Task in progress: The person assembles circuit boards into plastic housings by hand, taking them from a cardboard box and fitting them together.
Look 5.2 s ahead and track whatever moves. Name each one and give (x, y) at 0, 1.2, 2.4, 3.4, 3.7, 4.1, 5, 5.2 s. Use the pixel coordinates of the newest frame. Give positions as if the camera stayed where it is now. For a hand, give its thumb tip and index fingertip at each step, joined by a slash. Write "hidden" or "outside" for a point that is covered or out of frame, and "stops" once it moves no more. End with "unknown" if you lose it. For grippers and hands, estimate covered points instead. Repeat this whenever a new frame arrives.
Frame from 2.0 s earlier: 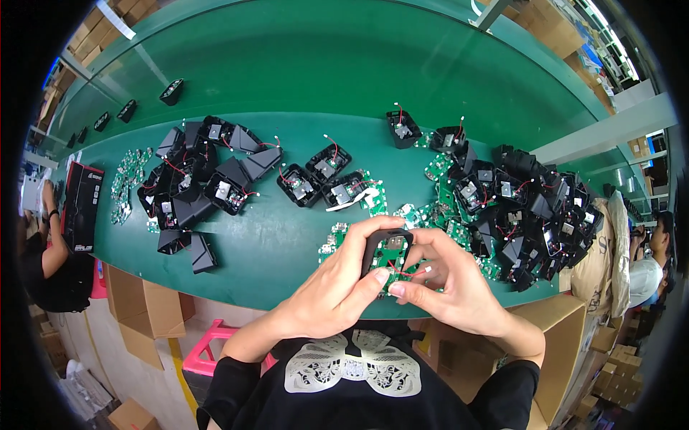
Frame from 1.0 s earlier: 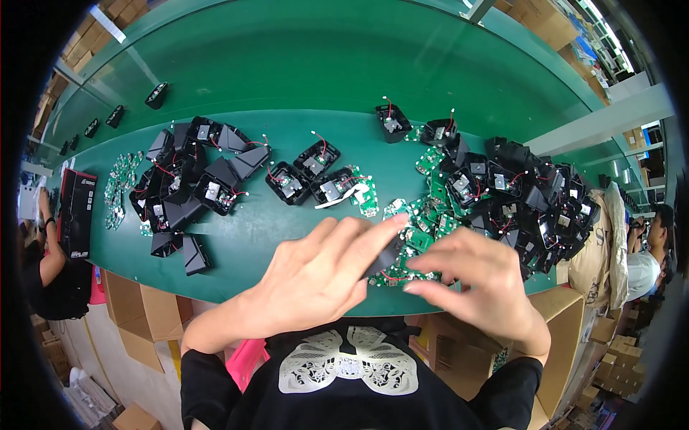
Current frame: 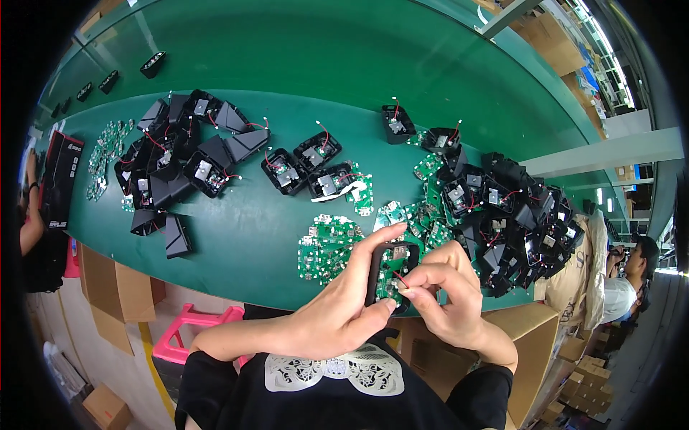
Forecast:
black plastic housing with circuit board: (392, 274) (395, 294) (408, 294) (401, 296) (395, 302) (394, 285) (390, 219) (387, 211)
left hand: (387, 304)/(389, 228) (376, 317)/(415, 252) (385, 299)/(407, 247) (391, 295)/(396, 247) (393, 291)/(394, 252) (383, 293)/(389, 231) (370, 250)/(386, 197) (371, 244)/(384, 193)
right hand: (401, 285)/(409, 279) (409, 319)/(410, 303) (403, 289)/(411, 275) (396, 287)/(403, 278) (395, 287)/(404, 274) (404, 297)/(390, 274) (413, 253)/(390, 234) (408, 249)/(389, 223)

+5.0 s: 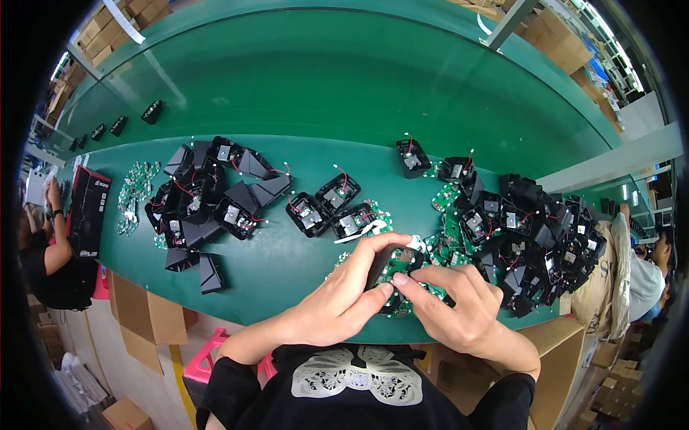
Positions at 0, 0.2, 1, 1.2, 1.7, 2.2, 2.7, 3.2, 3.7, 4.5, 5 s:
black plastic housing with circuit board: (394, 271) (392, 264) (255, 128) (233, 106) stops
black plastic housing with red wire: (337, 193) (337, 193) (337, 193) (344, 194) (351, 175) (397, 303) (403, 313) (400, 317) (401, 315) (406, 316) (410, 314)
green circuit board: hidden hidden hidden hidden (453, 244) (433, 297) (415, 323) (417, 322) (415, 323) (415, 324) (414, 313)
left hand: (387, 288)/(400, 237) (388, 282)/(399, 233) (295, 111)/(281, 99) (343, 197)/(331, 174) (352, 161)/(360, 151) (396, 327)/(409, 273) (386, 337)/(417, 274) (382, 337)/(419, 278) (384, 335)/(418, 277) (390, 334)/(416, 280) (411, 324)/(423, 281)
right hand: (429, 287)/(403, 274) (424, 283)/(403, 263) (421, 253)/(423, 235) (422, 253)/(422, 236) (456, 235)/(452, 253) (457, 290)/(447, 261) (439, 318)/(434, 293) (443, 317)/(438, 292) (439, 320)/(433, 295) (433, 312)/(438, 291) (432, 307)/(439, 269)

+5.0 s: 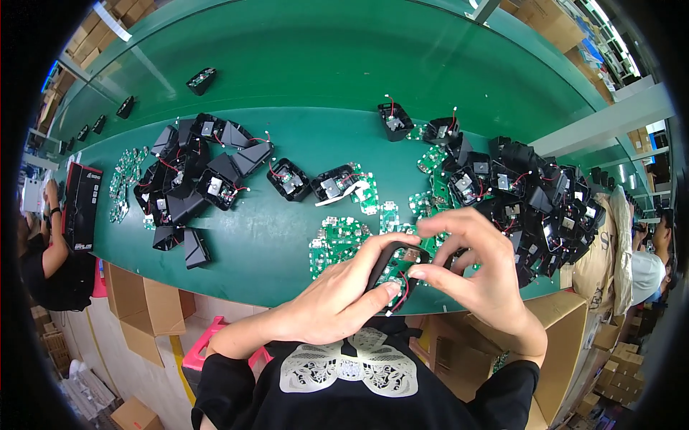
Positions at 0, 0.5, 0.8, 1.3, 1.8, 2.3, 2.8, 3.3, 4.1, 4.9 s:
black plastic housing with red wire: (394, 273) (392, 269) (402, 268) (392, 251) (380, 244) (395, 273) (399, 271) (400, 275) (397, 271) (384, 269)
left hand: (397, 286)/(409, 240) (391, 277)/(399, 226) (374, 272)/(410, 222) (375, 259)/(397, 206) (363, 257)/(382, 202) (392, 305)/(395, 235) (393, 301)/(395, 232) (388, 298)/(407, 233) (390, 294)/(400, 224) (383, 290)/(374, 228)
right hand: (418, 267)/(424, 224) (401, 279)/(408, 240) (402, 302)/(391, 300) (403, 287)/(384, 282) (402, 282)/(386, 281) (406, 295)/(414, 279) (412, 292)/(415, 276) (411, 289)/(420, 275) (407, 280)/(411, 264) (402, 289)/(398, 270)

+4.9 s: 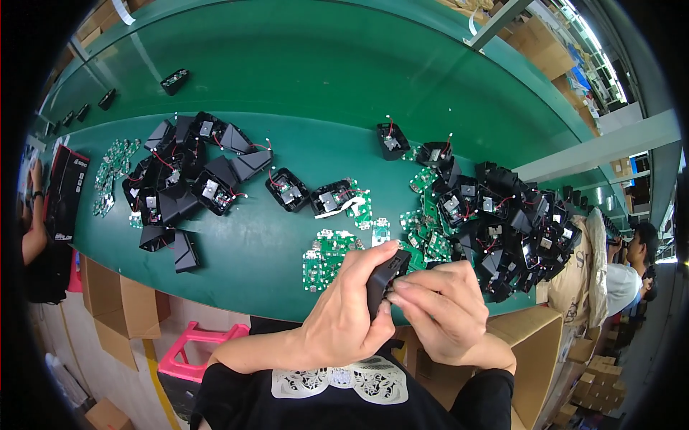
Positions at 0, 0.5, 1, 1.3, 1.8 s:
black plastic housing with red wire: (386, 281) (385, 284) (394, 296) (389, 281) (216, 84)
green circuit board: hidden (388, 290) (399, 301) (390, 281) (219, 80)
left hand: (383, 300)/(383, 243) (383, 312)/(379, 248) (388, 322)/(399, 259) (379, 296)/(388, 241) (216, 75)/(213, 69)
right hand: (400, 299)/(401, 282) (403, 302)/(405, 284) (403, 296)/(421, 263) (429, 296)/(408, 246) (443, 249)/(444, 239)

